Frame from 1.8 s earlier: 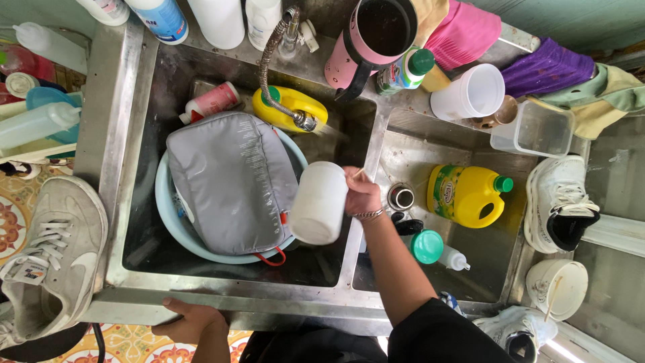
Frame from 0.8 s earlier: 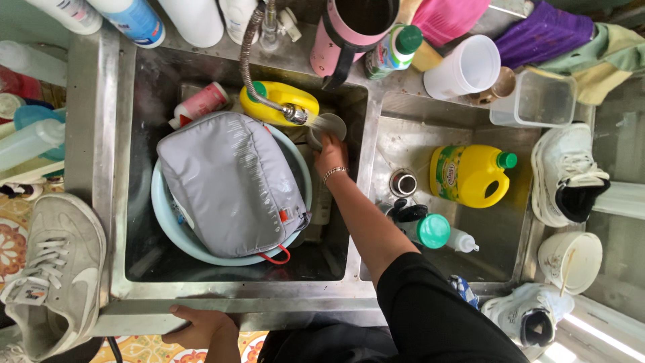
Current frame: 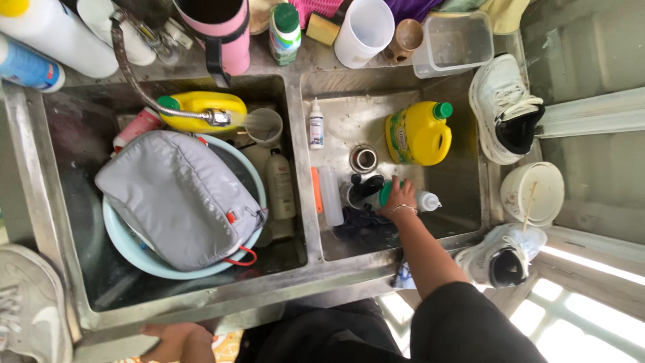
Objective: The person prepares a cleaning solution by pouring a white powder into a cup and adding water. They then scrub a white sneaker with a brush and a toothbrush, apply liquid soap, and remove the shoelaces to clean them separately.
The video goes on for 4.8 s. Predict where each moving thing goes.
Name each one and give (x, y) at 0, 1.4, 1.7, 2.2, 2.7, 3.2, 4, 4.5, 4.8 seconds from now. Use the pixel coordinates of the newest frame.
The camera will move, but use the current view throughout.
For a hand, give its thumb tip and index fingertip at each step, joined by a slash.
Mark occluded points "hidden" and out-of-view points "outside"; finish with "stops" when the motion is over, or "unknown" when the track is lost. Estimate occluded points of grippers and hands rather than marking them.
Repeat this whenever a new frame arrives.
clear plastic jar: (375, 198) outside outside outside outside outside (482, 283) (435, 217) (422, 200)
green jar lid: (387, 195) outside outside outside outside outside (350, 270) (286, 195) (263, 139)
left hand: (138, 330)/(142, 354) outside outside (203, 352)/(277, 332) (232, 332)/(301, 317) (288, 301)/(340, 288) (313, 224)/(364, 223) (252, 178)/(290, 175) (241, 118)/(249, 121)
right hand: (378, 212)/(397, 177) outside outside outside outside outside (443, 278)/(465, 301) (405, 247)/(473, 202) (397, 229)/(457, 185)

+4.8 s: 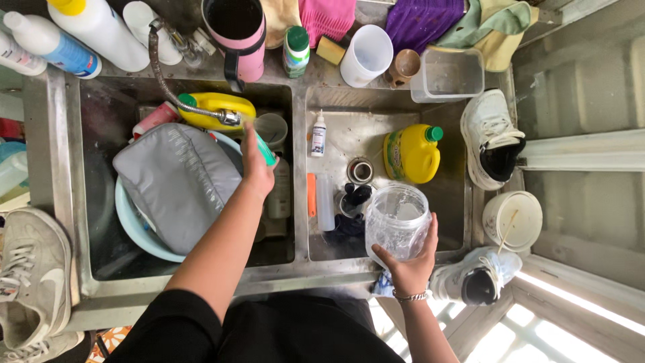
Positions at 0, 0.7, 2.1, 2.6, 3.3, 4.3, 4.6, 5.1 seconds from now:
clear plastic jar: (397, 224) (404, 185) (305, 152) (308, 152) (308, 149) (300, 149) (311, 143) (301, 145)
green jar lid: (264, 149) (304, 172) (298, 201) stops
left hand: (247, 128)/(256, 131) (322, 182)/(301, 147) (213, 126)/(213, 130) (226, 120)/(225, 123) (229, 120)/(231, 125) (232, 120)/(232, 127) (230, 120)/(231, 125) (225, 126)/(225, 130)
right hand: (374, 248)/(433, 214) (376, 206)/(434, 181) (308, 179)/(328, 129) (314, 180)/(334, 130) (313, 172)/(336, 125) (304, 174)/(327, 126) (306, 173)/(331, 124) (302, 176)/(323, 127)

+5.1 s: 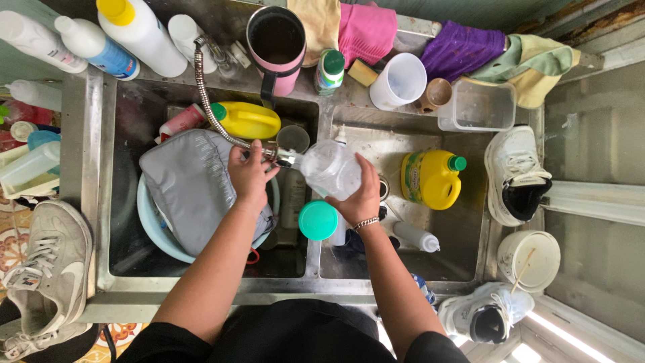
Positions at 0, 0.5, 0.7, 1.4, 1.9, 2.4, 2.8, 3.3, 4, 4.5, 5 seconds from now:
white plastic cup: (292, 140) (292, 140) (292, 140) (292, 140) (292, 140) (296, 141) (292, 157) (279, 252) (277, 322) (281, 315) (273, 300)
clear plastic jar: (331, 169) (368, 187) (381, 189) (391, 203) (398, 208) (431, 208) (414, 224) (389, 272) (351, 336) (348, 341) (397, 260)
flexible metal faucet hose: (210, 115) (197, 105) stops
thin wooden-handled brush: hidden hidden hidden hidden hidden (266, 143) (259, 159) (247, 228) (266, 282) (268, 278) (248, 274)
thin blue brush: hidden hidden hidden hidden hidden hidden (279, 170) (272, 245) (276, 303) (279, 301) (263, 298)
left hand: (257, 143)/(255, 145) (236, 128)/(219, 122) (244, 98)/(244, 82) (244, 79)/(232, 48) (284, 149)/(274, 151) (280, 152)/(282, 148) (270, 169)/(278, 167) (258, 244)/(268, 235) (269, 300)/(279, 292) (270, 297)/(280, 292) (256, 295)/(268, 283)
right hand: (327, 200)/(356, 154) (355, 212)/(397, 176) (363, 212)/(410, 183) (374, 223)/(418, 196) (384, 229)/(434, 199) (407, 228)/(460, 205) (399, 247)/(451, 220) (377, 293)/(433, 268) (359, 345)/(358, 338) (356, 353)/(353, 347) (374, 284)/(428, 252)

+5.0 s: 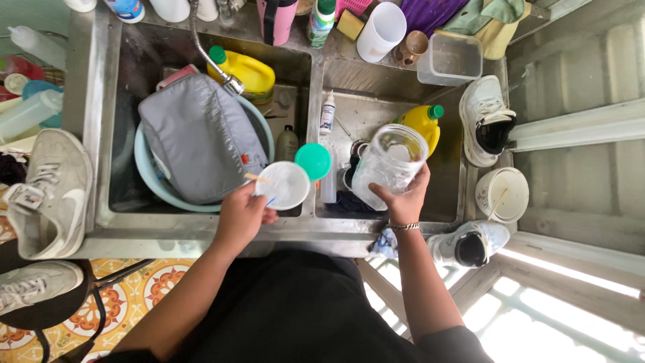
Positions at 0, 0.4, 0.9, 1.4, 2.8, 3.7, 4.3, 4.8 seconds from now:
white plastic cup: (282, 186) (275, 198) (303, 199) (308, 206) (311, 199) (305, 199) stops
clear plastic jar: (389, 165) (370, 123) (353, 116) stops
thin wooden-handled brush: (256, 178) (248, 202) (280, 208) (287, 206) (290, 194) (280, 232) (357, 184) (328, 158)
thin blue brush: (270, 202) (265, 218) (295, 219) (297, 220) (300, 207) (276, 215) (256, 222) (274, 210)
left hand: (264, 196)/(274, 189) (258, 215)/(262, 204) (288, 216)/(285, 200) (292, 215)/(293, 205) (295, 197)/(287, 190) (288, 235)/(285, 227) (276, 213)/(275, 202) (285, 214)/(289, 208)
right hand: (370, 186)/(415, 155) (358, 139)/(389, 122) (341, 133)/(370, 117) (371, 132)/(391, 114) (366, 122)/(371, 119) (292, 232)/(293, 224) (351, 185)/(350, 187) (311, 183)/(309, 183)

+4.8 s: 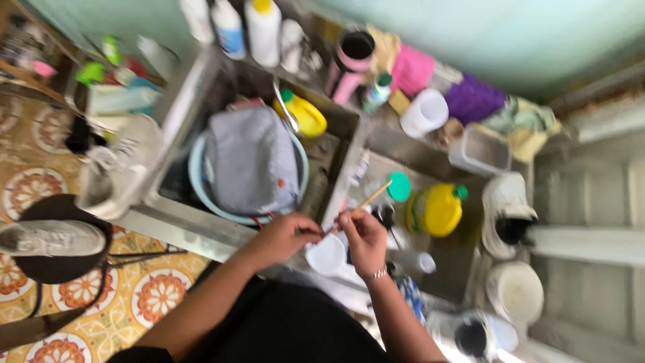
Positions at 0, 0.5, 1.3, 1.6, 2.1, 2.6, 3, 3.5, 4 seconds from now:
thin wooden-handled brush: (365, 202) (198, 63) outside hidden hidden hidden hidden hidden hidden
thin blue brush: (307, 233) (148, 149) (85, 175) (161, 155) (320, 172) hidden hidden hidden hidden
grey Nike sneaker: (119, 166) (119, 166) (119, 166) (119, 166) (119, 166) (154, 157) (141, 174) (16, 295) (54, 288)
left hand: (317, 239)/(320, 235) (150, 154)/(156, 153) (93, 179)/(96, 182) (157, 166)/(161, 162) (234, 200)/(242, 189) (154, 191)/(131, 180) (157, 214)/(126, 197) (32, 264)/outside (93, 257)/(58, 289)
right hand: (344, 220)/(341, 220) (199, 55)/(199, 47) outside (152, 153)/(156, 145) (308, 183)/(335, 176) (322, 203)/(328, 192) (330, 197)/(336, 185) (321, 191)/(331, 176) (293, 203)/(302, 188)

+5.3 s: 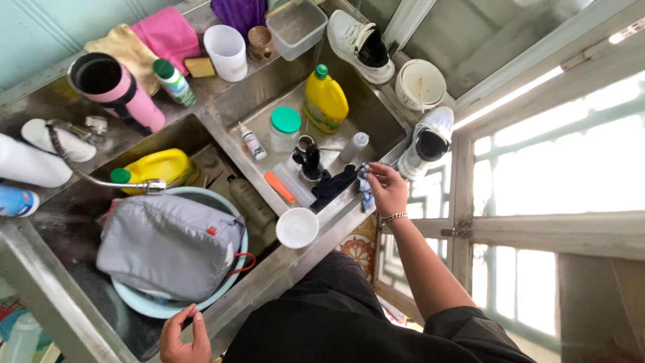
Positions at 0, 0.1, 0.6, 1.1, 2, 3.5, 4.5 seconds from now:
white sneaker with black lining: (360, 46) (360, 46) (359, 46) (369, 46) (356, 54) outside outside
grey fabric bag: (166, 245) (166, 245) (166, 245) (166, 245) (166, 245) (168, 248) (285, 103)
left hand: (198, 314)/(192, 308) (226, 294)/(221, 289) (279, 260)/(272, 255) (284, 267)/(272, 264) (291, 261)/(282, 257) outside outside
right hand: (369, 175)/(371, 165) (375, 159)/(376, 149) (379, 80)/(377, 60) (387, 78)/(386, 57) (378, 65)/(377, 56) (189, 250)/(205, 237) (335, 112)/(336, 97)

